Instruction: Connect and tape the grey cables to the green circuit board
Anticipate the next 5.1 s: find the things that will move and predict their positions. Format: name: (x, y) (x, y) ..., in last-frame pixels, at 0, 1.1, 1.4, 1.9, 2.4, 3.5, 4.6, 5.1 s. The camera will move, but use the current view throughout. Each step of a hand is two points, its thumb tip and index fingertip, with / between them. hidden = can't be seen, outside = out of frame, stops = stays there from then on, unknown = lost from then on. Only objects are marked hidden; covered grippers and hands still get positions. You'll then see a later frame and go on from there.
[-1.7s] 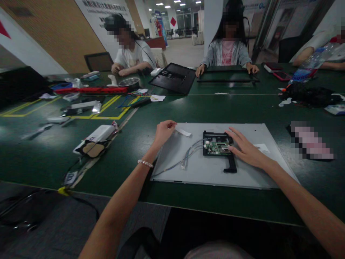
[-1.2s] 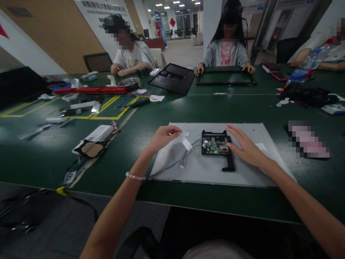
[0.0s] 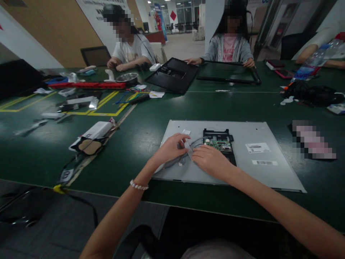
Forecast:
long white tape strip: (189, 150) (189, 152) (189, 153) (191, 157) (192, 158) (193, 159) (136, 130) (136, 130)
grey cable bundle: (182, 156) (182, 155) (183, 156) (184, 155) (183, 155) (187, 157) (122, 124) (122, 124)
small white tape piece: (187, 132) (187, 132) (187, 132) (188, 134) (200, 127) (220, 132) (228, 132) (228, 132)
left hand: (144, 151)/(147, 141) (145, 151)/(149, 152) (146, 154)/(149, 152) (148, 158)/(148, 152) (148, 159)/(147, 152) (149, 157)/(148, 152) (152, 151)/(155, 143) (223, 194)/(224, 179)
right hand: (152, 160)/(148, 160) (151, 162)/(147, 161) (148, 179)/(147, 164) (149, 133)/(145, 134) (155, 131)/(154, 127) (180, 133)/(173, 130) (239, 169)/(236, 156) (233, 165)/(232, 154)

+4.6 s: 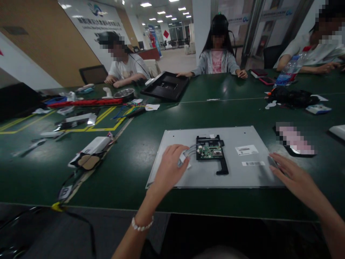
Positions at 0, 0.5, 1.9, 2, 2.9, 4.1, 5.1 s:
grey metal display panel: (213, 156) (213, 156) (159, 145) stops
green circuit board in black bracket: (209, 150) (209, 150) (209, 150) (209, 150) (153, 131) (147, 123) (130, 113)
long white tape strip: (184, 160) (184, 160) (184, 160) (184, 160) (184, 160) (184, 160) (131, 126)
left hand: (144, 157)/(147, 150) (210, 192)/(210, 178) (160, 173)/(165, 159) (158, 172)/(162, 158) (121, 141)/(124, 135) (114, 127)/(116, 120) (92, 130)/(95, 131)
right hand: (225, 168)/(223, 157) (218, 165)/(218, 154) (156, 166)/(159, 146) (155, 164)/(155, 146) (150, 158)/(148, 148) stops

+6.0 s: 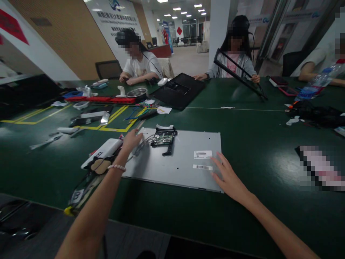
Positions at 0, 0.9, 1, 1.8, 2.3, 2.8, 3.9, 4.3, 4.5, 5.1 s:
grey metal display panel: (174, 158) (181, 164) (184, 165) (196, 172) (211, 177) (233, 182) (248, 184) (246, 186) stops
green circuit board in black bracket: (163, 138) (163, 138) (163, 138) (163, 138) (163, 138) (163, 138) (163, 138) (163, 138) (163, 138) (228, 167)
left hand: (102, 135)/(99, 132) (98, 142)/(99, 140) (98, 142)/(99, 140) (105, 145)/(106, 143) (115, 148)/(115, 145) (130, 153)/(130, 149) (145, 156)/(144, 150) (149, 158)/(146, 150) (158, 149)/(154, 136) (160, 151)/(157, 140)
right hand: (169, 173)/(167, 158) (200, 161)/(195, 152) (204, 162)/(199, 153) (216, 167)/(210, 157) (235, 170)/(226, 160) unknown

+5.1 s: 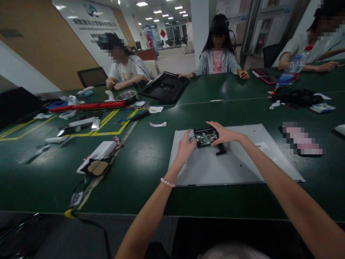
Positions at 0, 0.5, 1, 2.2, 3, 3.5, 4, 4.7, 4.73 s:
green circuit board in black bracket: (206, 137) (208, 138) (217, 145) (217, 146) (214, 146) stops
left hand: (152, 140)/(149, 131) (160, 147)/(155, 132) (166, 159)/(168, 141) (166, 162)/(165, 138) (161, 162)/(160, 138) (125, 131)/(124, 125) unknown
right hand: (168, 146)/(162, 124) (172, 148)/(167, 124) (184, 155)/(179, 131) (184, 157)/(181, 134) (180, 157)/(178, 135) stops

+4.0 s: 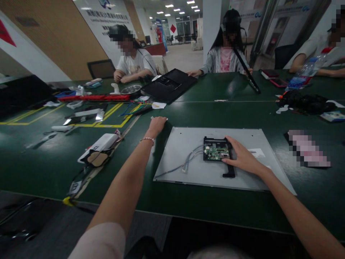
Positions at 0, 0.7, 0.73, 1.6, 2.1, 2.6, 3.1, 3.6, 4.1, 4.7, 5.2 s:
long white tape strip: hidden hidden hidden (179, 140) (179, 140) (179, 140) (179, 140) (179, 140) (181, 141) (180, 140) (188, 146)
small white tape piece: hidden hidden hidden hidden hidden (219, 145) (206, 138) stops
right hand: (179, 160)/(180, 138) (179, 160)/(180, 138) (179, 160)/(180, 138) (180, 156)/(176, 140) (176, 158)/(171, 153) (181, 148)/(175, 145) (168, 138)/(165, 139) (167, 140)/(164, 140) (174, 144)/(170, 141) (176, 151)/(171, 147) (172, 155)/(164, 145)

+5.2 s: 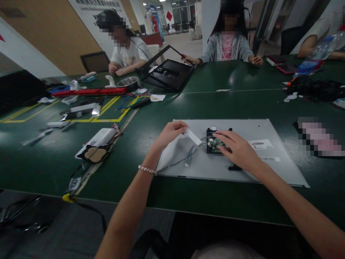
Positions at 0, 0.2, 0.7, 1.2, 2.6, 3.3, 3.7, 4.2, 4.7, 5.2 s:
grey metal display panel: (226, 150) (226, 150) (226, 150) (226, 150) (226, 150) (226, 150) (226, 150) (226, 150) (225, 149) (209, 147)
long white tape strip: (194, 137) (200, 144) (198, 146) (192, 150) (194, 152) (196, 153) stops
grey cable bundle: (189, 155) (189, 155) (189, 155) (189, 155) (184, 155) (188, 158) (199, 166) stops
left hand: (143, 130)/(145, 131) (151, 136)/(153, 137) (150, 139)/(152, 141) (146, 146)/(147, 144) (148, 150)/(152, 148) (153, 153)/(151, 148) (156, 157)/(152, 147) (175, 165)/(174, 156) (227, 196)/(230, 181) (227, 194)/(224, 171)
right hand: (177, 147)/(168, 137) (170, 154)/(160, 146) (165, 155)/(159, 155) (158, 159)/(154, 159) (156, 169)/(152, 160) (157, 179)/(155, 173) (202, 164)/(194, 154) (246, 164)/(242, 154) (242, 164)/(238, 154) (220, 166)/(216, 155)

